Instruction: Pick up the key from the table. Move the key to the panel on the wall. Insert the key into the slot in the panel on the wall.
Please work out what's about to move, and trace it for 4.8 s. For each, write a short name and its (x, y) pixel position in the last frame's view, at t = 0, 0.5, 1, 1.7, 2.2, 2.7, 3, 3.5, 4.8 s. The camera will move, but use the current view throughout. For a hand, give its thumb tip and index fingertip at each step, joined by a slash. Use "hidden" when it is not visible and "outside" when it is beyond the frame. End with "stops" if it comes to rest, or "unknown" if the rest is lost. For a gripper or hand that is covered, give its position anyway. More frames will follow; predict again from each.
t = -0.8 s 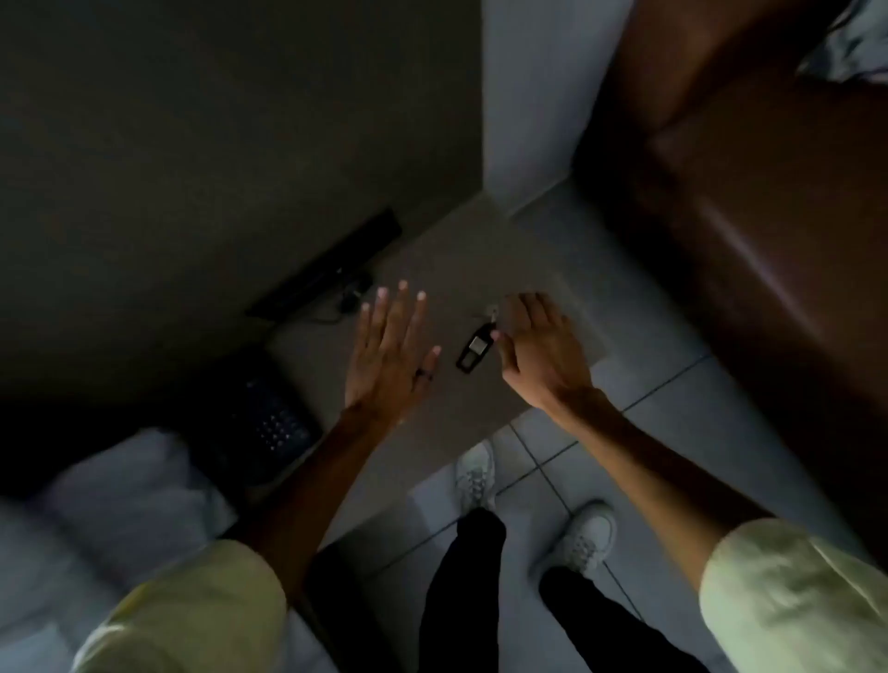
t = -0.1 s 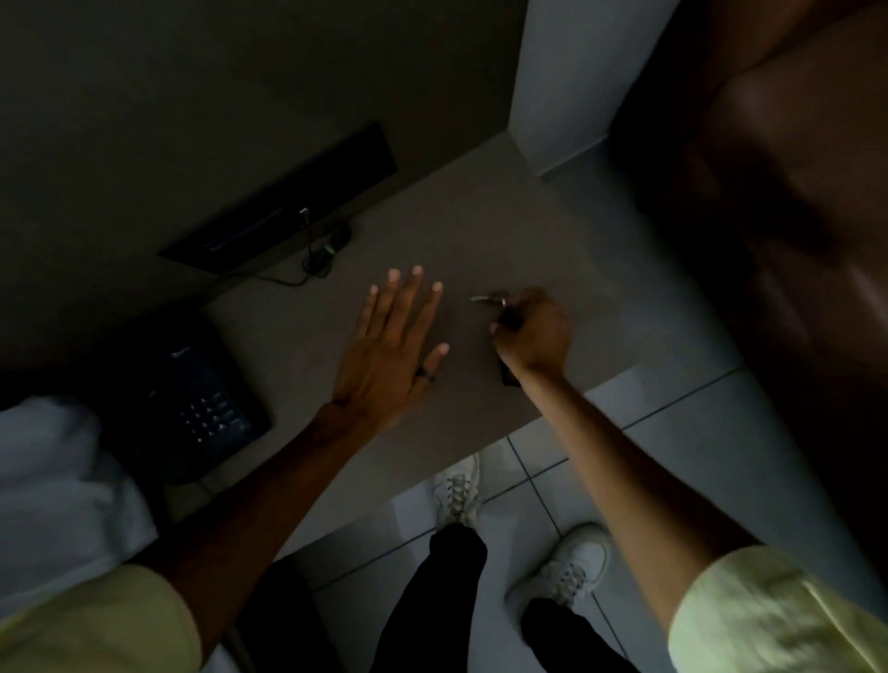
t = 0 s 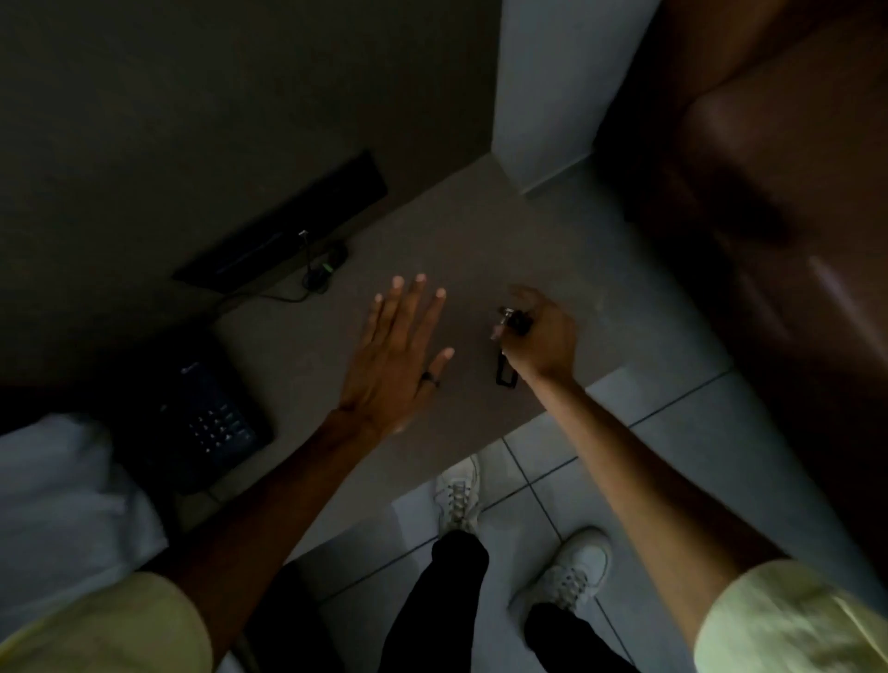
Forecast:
key with black tag: (508, 344) outside hidden hidden hidden hidden hidden hidden hidden
left hand: (444, 345)/(430, 286) outside unknown
right hand: (499, 323)/(508, 294) outside unknown

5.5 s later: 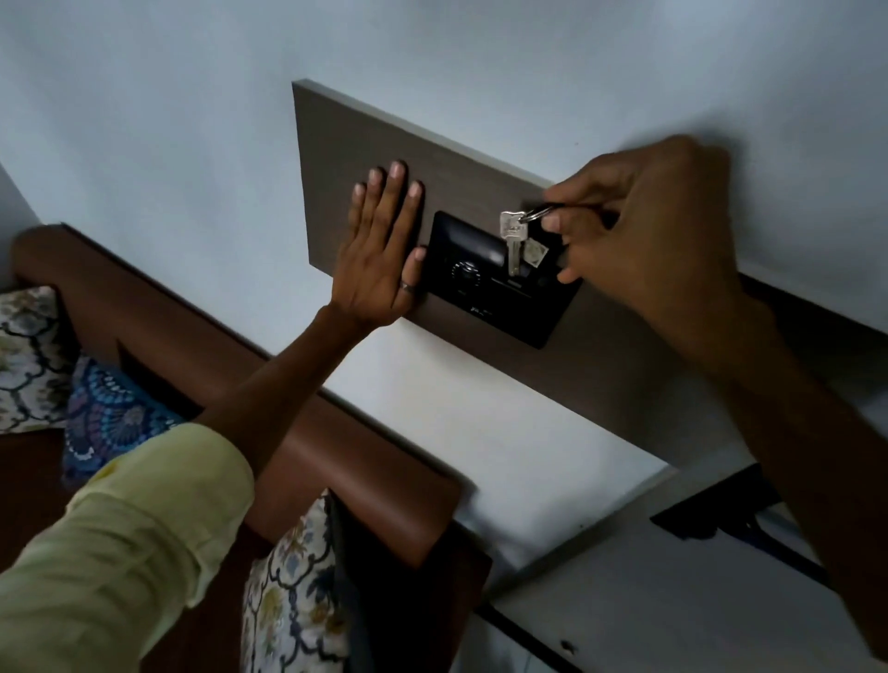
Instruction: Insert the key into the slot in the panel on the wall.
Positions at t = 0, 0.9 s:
key with black tag: (530, 248) (513, 274)
right hand: (551, 219)/(542, 198) (543, 234)/(529, 229)

